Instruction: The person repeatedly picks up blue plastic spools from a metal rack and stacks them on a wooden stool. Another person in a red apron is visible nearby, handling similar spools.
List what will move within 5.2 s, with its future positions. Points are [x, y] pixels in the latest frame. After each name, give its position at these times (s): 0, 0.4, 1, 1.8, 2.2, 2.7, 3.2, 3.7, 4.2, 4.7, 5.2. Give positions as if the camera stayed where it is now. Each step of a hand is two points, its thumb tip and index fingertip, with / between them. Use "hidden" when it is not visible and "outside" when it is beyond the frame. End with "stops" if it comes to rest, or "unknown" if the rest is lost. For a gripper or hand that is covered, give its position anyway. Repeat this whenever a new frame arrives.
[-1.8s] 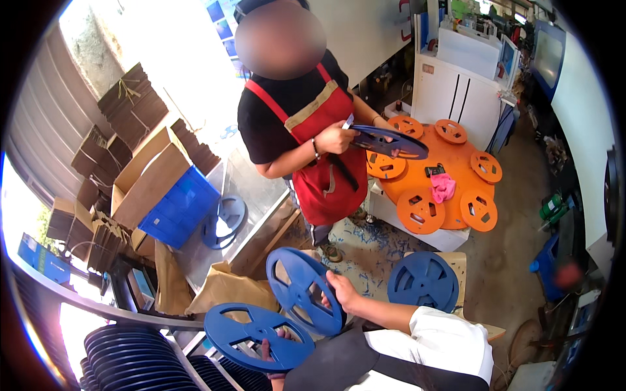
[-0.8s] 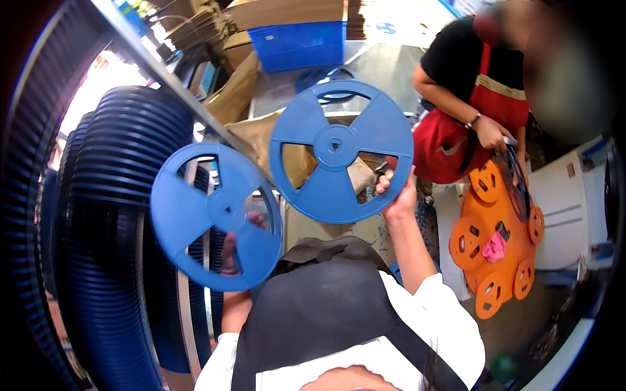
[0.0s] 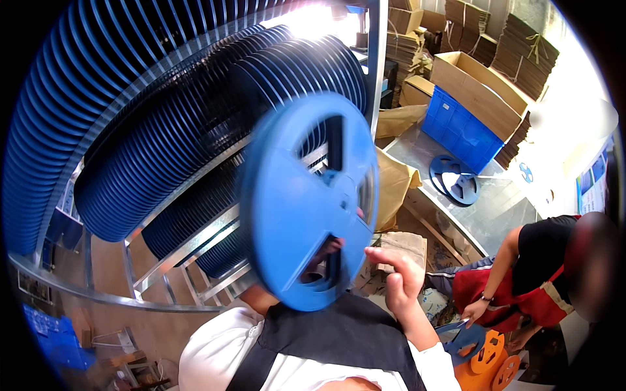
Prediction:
blue plastic spool: [303, 201] [204, 163] [246, 118] [243, 122] [243, 124] hidden hidden hidden hidden hidden hidden
blue plastic spool: [317, 201] [215, 158] [257, 112] [255, 117] [255, 118] hidden hidden hidden hidden hidden hidden
stack of blue plastic spools: [365, 376] [365, 376] [365, 376] [365, 376] [365, 376] [365, 376] [347, 372] [346, 371] [344, 372] [350, 372] [344, 373]
left hand: [334, 224]/[337, 207] [238, 171]/[235, 158] [260, 126]/[245, 119] [259, 129]/[256, 121] [255, 131]/[255, 126] [354, 244]/[365, 237] [304, 272]/[313, 267] [272, 306]/[280, 300] [269, 309]/[276, 304] stops
right hand: [391, 273]/[375, 251] [390, 246]/[376, 241] [374, 230]/[361, 229] [359, 225]/[347, 227] [362, 229]/[350, 230] [365, 266]/[357, 265] [311, 370]/[317, 372] [315, 375]/[320, 374] [315, 381]/[322, 379] [316, 372]/[322, 371] [310, 373]/[319, 370]

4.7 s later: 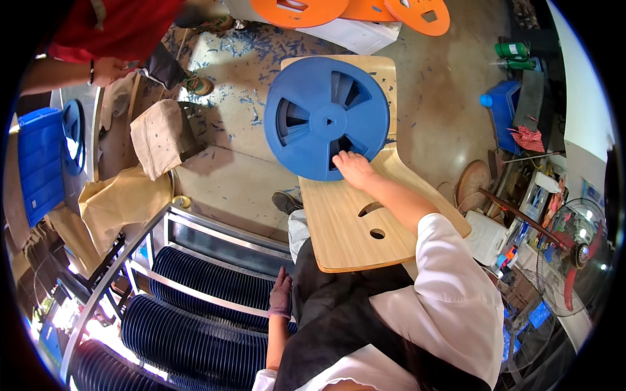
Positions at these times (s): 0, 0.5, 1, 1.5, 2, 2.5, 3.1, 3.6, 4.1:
stack of blue plastic spools: [328, 119] [336, 120] [338, 122] [392, 153] [218, 390] [275, 368] [301, 383] outside outside
left hand: [289, 277]/[283, 267] [293, 277]/[288, 268] [293, 275]/[287, 265] [281, 262]/[272, 248] [246, 267]/[235, 253] [244, 289]/[232, 277] unknown
right hand: [348, 168]/[342, 162] [354, 170]/[345, 158] [353, 181]/[345, 171] [363, 161]/[358, 156] [254, 359]/[226, 333] [230, 325]/[237, 323] [259, 335]/[259, 329] [255, 338]/[252, 332] [253, 340]/[249, 335]

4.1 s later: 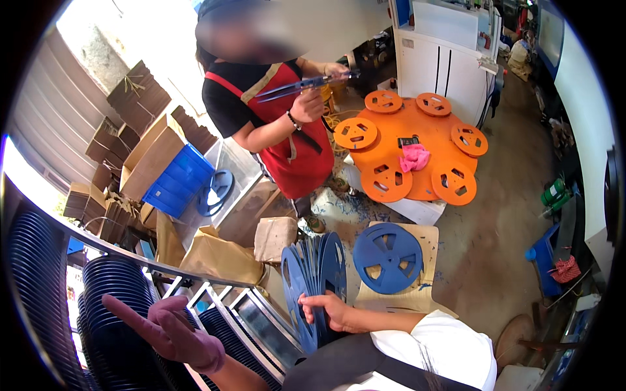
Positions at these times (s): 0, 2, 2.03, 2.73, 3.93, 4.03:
left hand: [158, 318]/[110, 299] [287, 341]/[274, 330] [287, 341]/[274, 330] [287, 340]/[274, 330] [288, 336]/[279, 324] [287, 335]/[279, 325]
right hand: [304, 299]/[302, 300] [301, 301]/[298, 303] [301, 302]/[298, 303] [298, 300]/[296, 302] [294, 298]/[290, 302] [292, 299]/[287, 304]

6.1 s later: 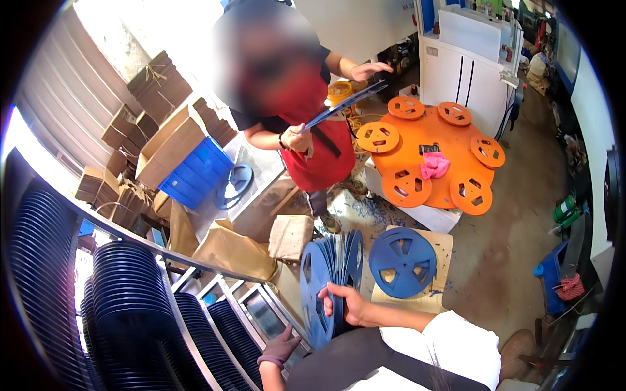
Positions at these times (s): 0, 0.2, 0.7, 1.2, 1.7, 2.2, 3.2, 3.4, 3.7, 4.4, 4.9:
stack of blue plastic spools: [331, 286] [327, 287] [322, 287] [305, 284] [299, 304] [309, 286] [294, 295] [310, 286] [316, 272] [312, 258] [277, 302]
small bunch of blue plastic spools: hidden hidden hidden hidden [260, 329] [237, 338] [262, 320] [246, 326] [241, 328] [234, 334] [272, 309]
left hand: [301, 339]/[289, 326] [302, 339]/[289, 326] [300, 341]/[288, 327] [283, 326]/[258, 317] [275, 334]/[274, 319] [233, 355]/[256, 328] [285, 324]/[292, 314] [257, 337]/[273, 320] [242, 341]/[264, 320] [251, 335]/[260, 322] [288, 313]/[301, 309]
right hand: [329, 284]/[323, 298] [334, 280]/[327, 296] [350, 270]/[339, 287] [369, 254]/[357, 280] [303, 299]/[302, 308] [361, 261]/[350, 284] [296, 319]/[298, 313] [317, 291]/[315, 293] [362, 250]/[344, 266] [377, 237]/[357, 252] [285, 320]/[288, 322]

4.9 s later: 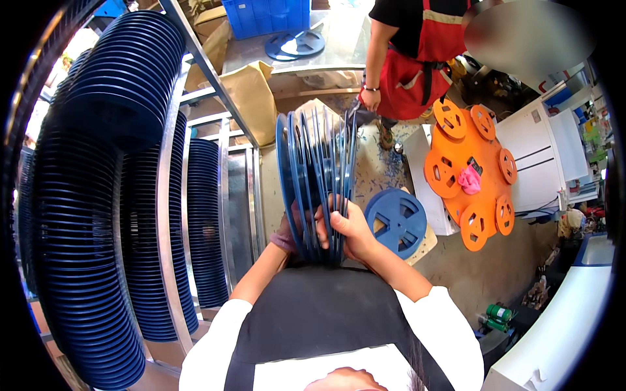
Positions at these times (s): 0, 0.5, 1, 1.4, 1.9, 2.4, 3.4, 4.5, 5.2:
stack of blue plastic spools: [333, 186] [355, 186] [330, 184] [309, 178] [276, 150] [268, 125] [275, 128] [308, 98] [320, 120]
small bunch of blue plastic spools: [295, 186] [236, 178] [127, 258] [106, 151] [124, 128] [125, 133] [108, 137] [108, 137] hidden
left hand: [308, 200]/[319, 204] [248, 215]/[272, 177] [165, 247]/[144, 226] [134, 149]/[113, 147] [143, 124]/[108, 141] [145, 128]/[117, 145] [116, 168]/[110, 172] [233, 132]/[225, 117] [268, 126]/[280, 132]
right hand: [337, 214]/[320, 213] [365, 172]/[351, 172] [339, 163]/[329, 166] [312, 157]/[305, 162] [277, 137]/[272, 141] [265, 114]/[262, 119] [268, 117]/[271, 116] [375, 111]/[361, 100] [316, 108]/[309, 116]

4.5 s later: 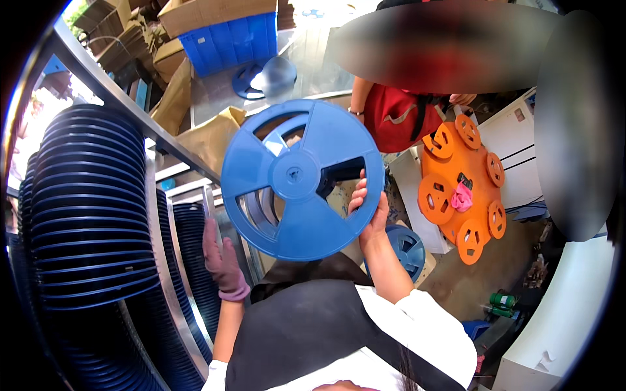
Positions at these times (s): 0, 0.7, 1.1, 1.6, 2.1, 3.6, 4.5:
stack of blue plastic spools: [302, 180] [320, 203] [354, 200] [362, 184] [352, 163] [378, 170] [314, 192]
blue plastic spool: hidden [251, 202] [251, 205] [242, 198] [226, 202] [257, 200] [303, 200]
left hand: [229, 240]/[214, 222] [261, 213]/[274, 213] [237, 218]/[270, 216] [219, 217]/[262, 207] [210, 225]/[247, 201] [245, 224]/[282, 212] unknown
right hand: [381, 190]/[362, 173] [314, 194]/[306, 199] [370, 191]/[360, 190] [407, 200]/[388, 192] [418, 194]/[404, 180] [439, 194]/[413, 182] [291, 213]/[286, 219]

